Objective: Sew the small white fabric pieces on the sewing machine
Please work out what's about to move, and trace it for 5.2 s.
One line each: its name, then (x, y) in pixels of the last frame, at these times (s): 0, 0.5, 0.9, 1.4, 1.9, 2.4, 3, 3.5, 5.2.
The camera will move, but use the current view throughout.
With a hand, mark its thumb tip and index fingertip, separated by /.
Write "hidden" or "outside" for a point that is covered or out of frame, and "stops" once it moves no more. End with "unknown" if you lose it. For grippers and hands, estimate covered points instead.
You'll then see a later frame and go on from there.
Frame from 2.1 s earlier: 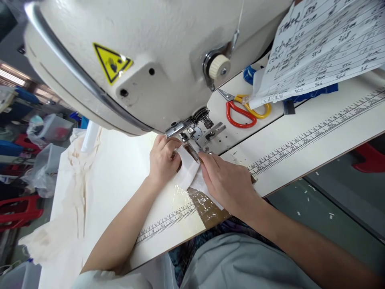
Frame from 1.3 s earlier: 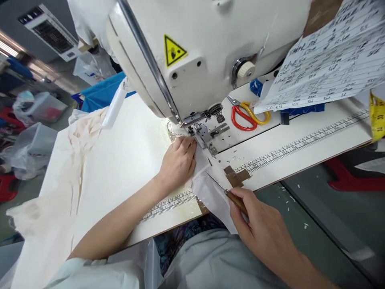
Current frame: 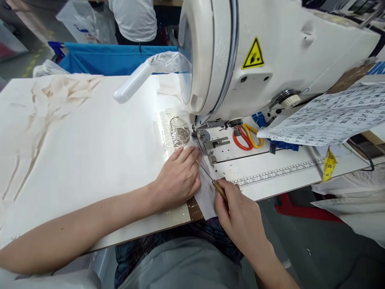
wooden-handled awl: (216, 185) (208, 175) (208, 174) (218, 189) (233, 196) (233, 193) (217, 192) hidden (206, 177)
small white fabric piece: (204, 186) (199, 173) (192, 168) (196, 163) (186, 144) (183, 138) (180, 129) (179, 126) (176, 118)
left hand: (200, 172)/(201, 156) (195, 165)/(198, 150) (186, 151)/(193, 143) (198, 166)/(199, 151) (197, 169)/(201, 154) (200, 172)/(201, 155) (196, 163)/(197, 147) (193, 158)/(195, 146) outside
right hand: (222, 191)/(214, 187) (213, 182)/(206, 179) (210, 180)/(204, 178) (219, 195)/(213, 192) (232, 201)/(228, 199) (231, 200)/(228, 193) (209, 188)/(203, 179) (200, 171)/(196, 164) (210, 193)/(205, 172)

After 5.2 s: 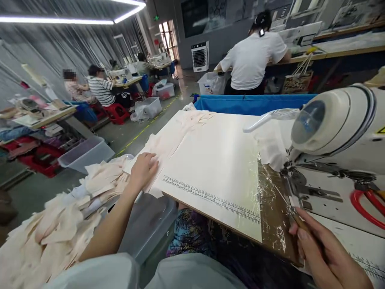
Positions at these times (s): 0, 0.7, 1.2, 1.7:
wooden-handled awl: (295, 215) (235, 161) (257, 206) (279, 230)
small white fabric piece: hidden (201, 166) (223, 193) (237, 196)
left hand: (156, 160)/(157, 159) (200, 176)/(205, 178) (192, 121)/(191, 117) (198, 128)/(197, 124)
right hand: (299, 232)/(294, 211) (227, 167)/(223, 166) (252, 208)/(245, 215) (270, 226)/(258, 232)

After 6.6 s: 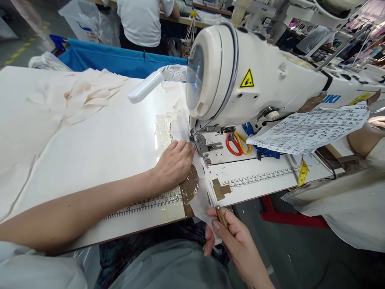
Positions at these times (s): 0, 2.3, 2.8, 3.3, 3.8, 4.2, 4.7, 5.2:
small white fabric piece: (202, 189) (217, 160) (196, 158) (182, 157) (197, 159) (195, 156) stops
right hand: (214, 218)/(206, 214) (205, 205)/(196, 182) unknown

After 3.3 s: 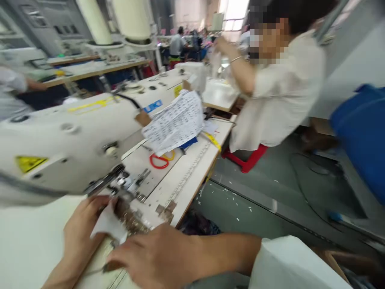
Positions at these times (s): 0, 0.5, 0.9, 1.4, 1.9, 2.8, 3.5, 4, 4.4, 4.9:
wooden-handled awl: hidden hidden hidden hidden hidden (167, 245) (175, 242) (163, 243) (169, 226) (154, 221)
small white fabric piece: (109, 223) (124, 211) (119, 211) (118, 209) (122, 208) (145, 226) (158, 242) (150, 265) (151, 248) (143, 243)
left hand: (105, 217)/(113, 200) (110, 205)/(113, 203) (110, 204)/(114, 201) (111, 202)/(113, 201) (110, 204)/(109, 203) (104, 215)/(121, 204) (113, 224)/(122, 204) (110, 220)/(120, 201) (107, 215)/(117, 201) (105, 215)/(117, 202)

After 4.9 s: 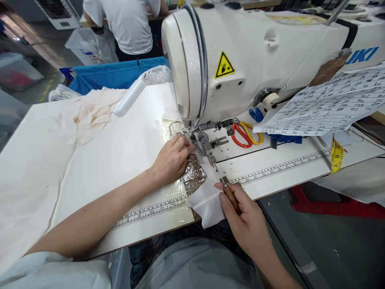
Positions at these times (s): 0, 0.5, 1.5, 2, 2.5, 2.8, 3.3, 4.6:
wooden-handled awl: (226, 189) (219, 178) hidden hidden hidden hidden hidden hidden
small white fabric piece: (208, 197) (203, 187) (194, 191) (196, 185) (193, 167) stops
left hand: (186, 152)/(195, 148) (186, 151)/(195, 146) (186, 154)/(195, 149) (195, 142)/(191, 145) stops
right hand: (221, 194)/(214, 189) (215, 180)/(207, 176) (199, 179)/(190, 167) (211, 194)/(199, 182) (210, 166)/(206, 159) stops

